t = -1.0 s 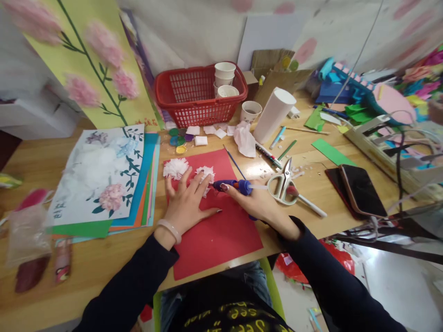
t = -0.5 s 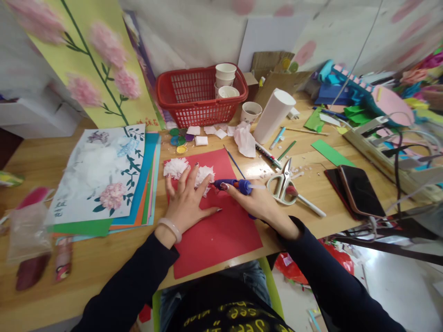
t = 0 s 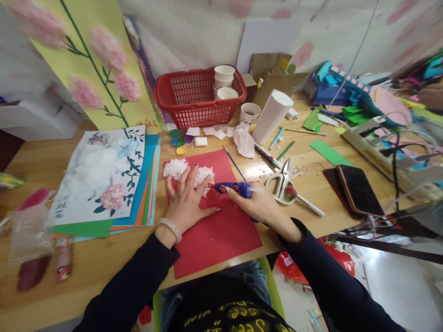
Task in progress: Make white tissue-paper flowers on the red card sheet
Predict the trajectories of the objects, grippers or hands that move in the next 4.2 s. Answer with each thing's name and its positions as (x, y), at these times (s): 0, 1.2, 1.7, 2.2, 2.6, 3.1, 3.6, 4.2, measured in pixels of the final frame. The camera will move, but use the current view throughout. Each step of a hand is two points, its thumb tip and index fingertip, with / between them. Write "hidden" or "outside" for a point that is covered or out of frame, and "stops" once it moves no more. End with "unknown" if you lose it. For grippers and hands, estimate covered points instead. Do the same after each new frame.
long tweezers: hidden hidden hidden (317, 188) (264, 209) (243, 195) (230, 193) (217, 208)
small white tissue piece: hidden hidden hidden (117, 170) (216, 214) (217, 187) (211, 188) (205, 189)
left hand: (216, 206)/(209, 178) (175, 190)/(182, 181) (117, 171)/(120, 171) (117, 172)/(121, 172) (207, 207)/(211, 211) (205, 186)/(207, 188) (203, 187)/(206, 188) (197, 207)/(187, 179)

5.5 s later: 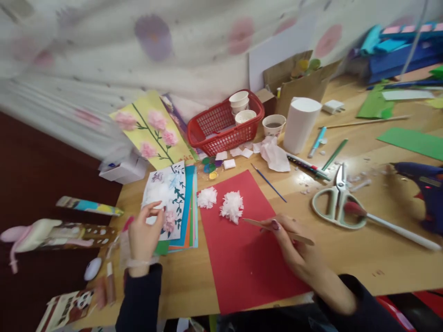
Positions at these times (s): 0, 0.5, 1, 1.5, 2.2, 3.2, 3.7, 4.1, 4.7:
long tweezers: (278, 231) (291, 231) (297, 231) (265, 217) (258, 212) (257, 198) (250, 212) (246, 207) (246, 191)
small white tissue piece: hidden hidden (247, 217) (240, 211) (235, 210) hidden hidden hidden hidden
left hand: (161, 210)/(160, 203) (171, 177)/(170, 178) (239, 215)/(242, 218) (229, 209)/(231, 202) (233, 235)/(215, 207) (233, 236)/(216, 209) stops
right hand: (275, 225)/(265, 233) (284, 221)/(270, 225) (294, 220)/(277, 229) (260, 213)/(255, 217) (252, 208)/(252, 217) (253, 184)/(253, 198) (246, 213)/(248, 224) (243, 209)/(244, 218) (245, 173)/(247, 195)

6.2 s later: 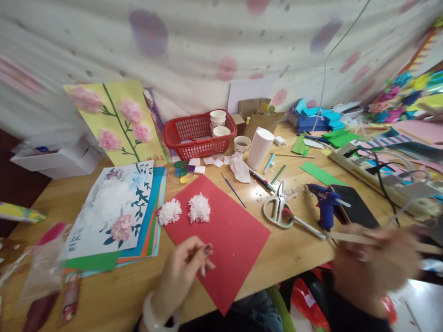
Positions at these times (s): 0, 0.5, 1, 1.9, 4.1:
blue hot glue gun: (325, 202) (325, 202) (295, 198) (308, 216) (207, 240)
red card sheet: (218, 235) (218, 235) (214, 235) (220, 228) (211, 220)
left hand: (212, 244)/(207, 262) (202, 221)/(200, 204) (204, 207)/(201, 207) (210, 268)/(212, 248) (208, 276)/(209, 273)

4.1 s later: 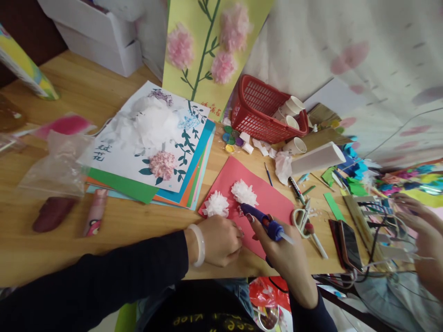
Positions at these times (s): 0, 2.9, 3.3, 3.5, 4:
blue hot glue gun: (267, 224) (370, 230) stops
red card sheet: (249, 203) (246, 214) stops
long tweezers: hidden (377, 275) (279, 235) (272, 222) (260, 217)
small white tissue piece: hidden (206, 208) (242, 201) (240, 197) (246, 208)
left hand: (240, 251)/(236, 247) (203, 204)/(200, 209) (230, 195)/(231, 197) (229, 189)/(229, 193) (230, 189)/(233, 192)
right hand: (250, 216)/(259, 237) (353, 261)/(334, 244) (269, 227)/(259, 219) (266, 216)/(255, 210) (255, 210)/(245, 205)

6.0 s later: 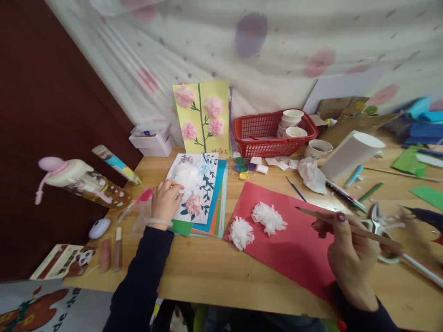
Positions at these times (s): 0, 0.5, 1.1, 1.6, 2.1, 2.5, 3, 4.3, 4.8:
long tweezers: (346, 227) (350, 234) (329, 234) (323, 232) (325, 235) (298, 236) (295, 231) (282, 223) (290, 223)
small white tissue piece: hidden hidden hidden hidden (189, 190) (205, 200) (263, 230) (265, 220) hidden
left hand: (179, 192)/(182, 190) (184, 190)/(188, 191) (187, 190)/(189, 193) (183, 196)/(186, 199) (187, 194)/(190, 196) (199, 197)/(200, 198) (256, 228)/(261, 232) (256, 238)/(256, 202) (259, 239)/(256, 203)
right hand: (337, 214)/(318, 215) (335, 220)/(317, 223) (317, 226)/(302, 227) (310, 223)/(297, 225) (312, 226)/(297, 228) (289, 229)/(281, 238) (288, 225)/(279, 229) (272, 217)/(266, 221) (280, 215)/(274, 223)

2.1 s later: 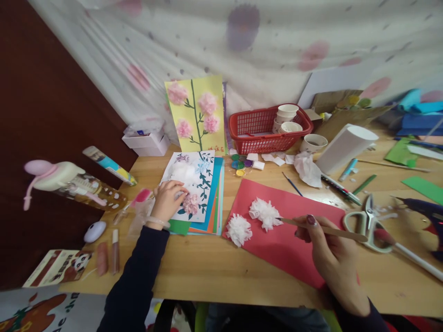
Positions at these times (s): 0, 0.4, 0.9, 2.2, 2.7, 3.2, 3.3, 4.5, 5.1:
long tweezers: (321, 228) (295, 230) (292, 225) (279, 218) (287, 217) (278, 220) (277, 217) (275, 204) (280, 203)
small white tissue piece: (186, 189) (202, 198) (261, 225) (262, 215) hidden hidden hidden hidden hidden
left hand: (184, 192)/(187, 195) (195, 195)/(197, 196) (254, 224)/(259, 228) (254, 234)/(253, 198) stops
right hand: (308, 220)/(294, 222) (286, 224)/(278, 233) (285, 220)/(276, 224) (269, 212)/(264, 217) (277, 210)/(271, 218) (271, 214)/(264, 218) (269, 212)/(264, 218) (266, 201)/(266, 208) (272, 200)/(269, 210)

